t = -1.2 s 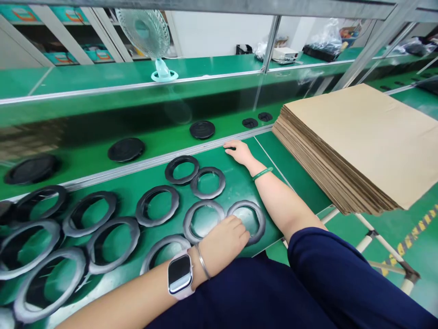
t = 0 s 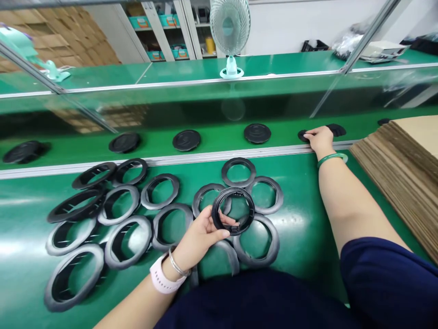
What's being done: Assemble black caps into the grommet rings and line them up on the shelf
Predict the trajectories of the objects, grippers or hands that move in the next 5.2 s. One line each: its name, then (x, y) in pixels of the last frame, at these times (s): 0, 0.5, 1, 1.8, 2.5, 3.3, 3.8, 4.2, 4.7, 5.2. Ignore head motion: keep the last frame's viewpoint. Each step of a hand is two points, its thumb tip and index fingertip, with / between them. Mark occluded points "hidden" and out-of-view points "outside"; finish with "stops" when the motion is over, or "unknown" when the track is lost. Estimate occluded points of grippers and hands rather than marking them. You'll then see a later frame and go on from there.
black grommet ring: (233, 211) (226, 210) (225, 210) (226, 211) (225, 210) (228, 218) (226, 216) (227, 219) (260, 161) (285, 138)
black round cap: (305, 136) (232, 203) (226, 210) (226, 211) (226, 210) (228, 220) (226, 218) (227, 221) (260, 161) (285, 137)
left hand: (231, 231)/(224, 217) (232, 231)/(221, 212) (232, 230)/(220, 213) (232, 232)/(220, 217) (232, 230)/(218, 214) (225, 224)/(218, 209) (220, 220)/(216, 210) (221, 221)/(218, 211) (212, 219)/(211, 208) (206, 218)/(213, 212)
right hand: (306, 134)/(306, 134) (237, 196)/(233, 197) (233, 215)/(225, 214) (231, 215)/(229, 215) (235, 215)/(222, 204) (232, 205)/(236, 203) (229, 213)/(229, 199) (230, 223)/(228, 204) (263, 162)/(267, 153) (295, 134)/(294, 132)

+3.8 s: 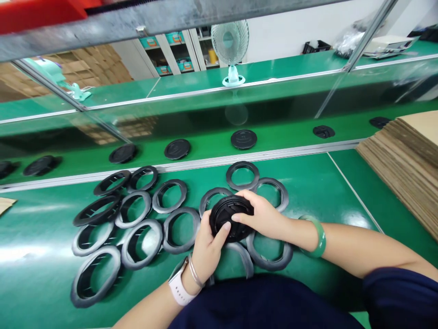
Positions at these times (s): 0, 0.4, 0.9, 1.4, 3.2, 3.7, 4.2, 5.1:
black grommet ring: (231, 218) (233, 221) (263, 164) (287, 140) (253, 139) stops
black grommet ring: (216, 204) (216, 204) (216, 204) (217, 202) (231, 209) (231, 207) (224, 206) (226, 207)
black round cap: (231, 220) (233, 223) (263, 164) (287, 139) (253, 138) stops
black round cap: (324, 132) (324, 132) (324, 132) (324, 132) hidden (277, 135) (224, 205) (226, 206)
left hand: (226, 222)/(222, 212) (227, 223)/(224, 213) (218, 221)/(217, 210) (213, 220)/(219, 214) (234, 228)/(223, 215) (234, 227)/(224, 215) (232, 222)/(220, 208) (232, 223)/(221, 209)
right hand: (234, 215)/(234, 202) (236, 224)/(233, 206) (266, 165)/(270, 155) (298, 135)/(297, 133) unknown

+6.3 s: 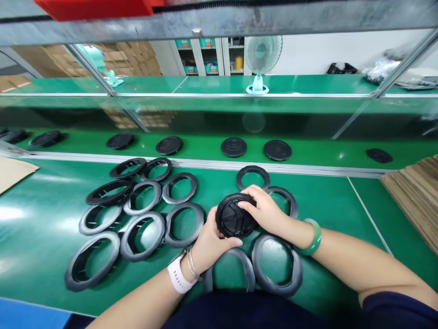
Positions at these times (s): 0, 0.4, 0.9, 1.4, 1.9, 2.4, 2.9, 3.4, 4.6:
black grommet ring: (237, 216) (235, 218) (234, 217) (265, 174) (324, 140) (305, 148) stops
black grommet ring: (229, 274) (229, 274) (229, 274) (229, 274) (223, 225) (233, 226) (235, 212) (236, 214) (233, 211)
black round cap: (237, 217) (235, 220) (234, 220) (266, 169) (319, 139) (306, 146) stops
black round cap: (379, 155) (379, 155) (379, 155) (379, 155) (379, 155) (379, 155) (350, 155) (336, 149) (234, 211)
left hand: (241, 237)/(227, 208) (232, 221)/(227, 211) (231, 221)/(226, 211) (236, 255)/(227, 245) (240, 256)/(233, 232) (225, 231)/(230, 228) (235, 228)/(233, 220) (237, 233)/(229, 220) (238, 230)/(227, 210)
right hand: (240, 202)/(240, 198) (238, 205)/(242, 204) (237, 219)/(235, 205) (270, 166)/(268, 161) (326, 140)/(328, 134) (348, 153)/(349, 145) (348, 152)/(356, 157) (334, 144)/(334, 145) (236, 214)/(237, 217)

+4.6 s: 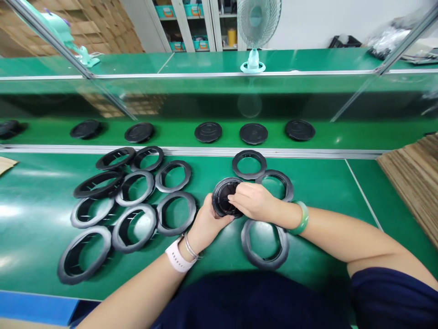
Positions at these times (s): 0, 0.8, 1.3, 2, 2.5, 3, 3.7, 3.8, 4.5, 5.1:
black round cap: (230, 197) (231, 200) (232, 200) (232, 200) (231, 199) (231, 199) (232, 200) (232, 200) (233, 202) (294, 148)
right hand: (233, 201)/(233, 203) (232, 202)/(233, 203) (233, 203)/(234, 203) (231, 203)/(231, 202) (231, 202)/(232, 202) (233, 202)/(235, 205) (232, 203)/(233, 202) (232, 203)/(232, 202) (233, 205)/(234, 203) (294, 146)/(295, 144)

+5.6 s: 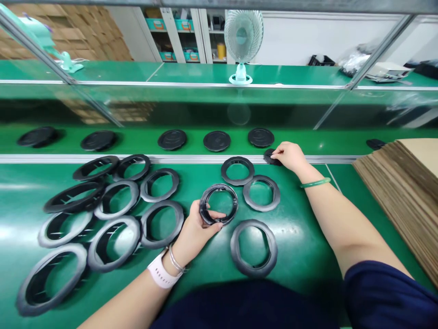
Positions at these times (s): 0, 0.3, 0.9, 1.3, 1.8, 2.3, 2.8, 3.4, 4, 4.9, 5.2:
black round cap: (272, 156) (233, 195) (221, 207) (221, 207) (220, 207) (220, 207) (220, 209) (221, 209) (222, 202) (225, 212) (221, 214)
left hand: (224, 222)/(209, 209) (223, 222)/(210, 209) (226, 226)/(213, 209) (226, 226)/(213, 210) (226, 225)/(212, 209) (225, 226)/(212, 208) (226, 226)/(213, 209) (226, 227)/(214, 209) (225, 223)/(212, 204) (217, 214)/(214, 204) (216, 213)/(211, 202)
right hand: (271, 156)/(272, 156) (237, 189)/(239, 189) (225, 210)/(227, 212) (223, 211)/(225, 210) (223, 209)/(225, 210) (223, 210)/(225, 211) (222, 211)/(224, 210) (222, 211)/(217, 201) (229, 197)/(228, 172) (220, 215)/(221, 198) (220, 215)/(220, 199)

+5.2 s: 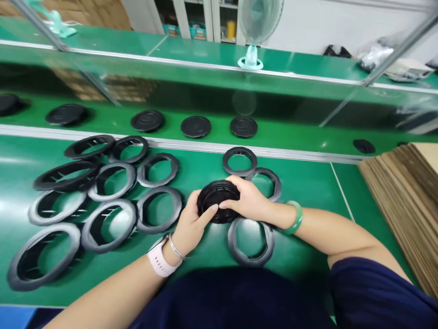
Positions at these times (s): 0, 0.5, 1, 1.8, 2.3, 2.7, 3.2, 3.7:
black grommet ring: (219, 202) (297, 127) (294, 128) (285, 128) stops
black grommet ring: (250, 239) (247, 239) (227, 201) (226, 205) (226, 206) (231, 201) (227, 204) (226, 203)
black round cap: (219, 204) (297, 126) (294, 128) (286, 127) stops
black round cap: (364, 146) (364, 146) (364, 146) (355, 141) (336, 140) (321, 146) (229, 207) (228, 204)
left hand: (215, 203)/(210, 192) (234, 256)/(248, 255) (216, 200)/(218, 202) unknown
right hand: (219, 205)/(221, 189) (287, 137)/(295, 125) (286, 139)/(293, 129) (348, 140)/(348, 138) (332, 140)/(332, 142) (318, 143)/(316, 143) (229, 205)/(224, 202) (234, 209)/(225, 208)

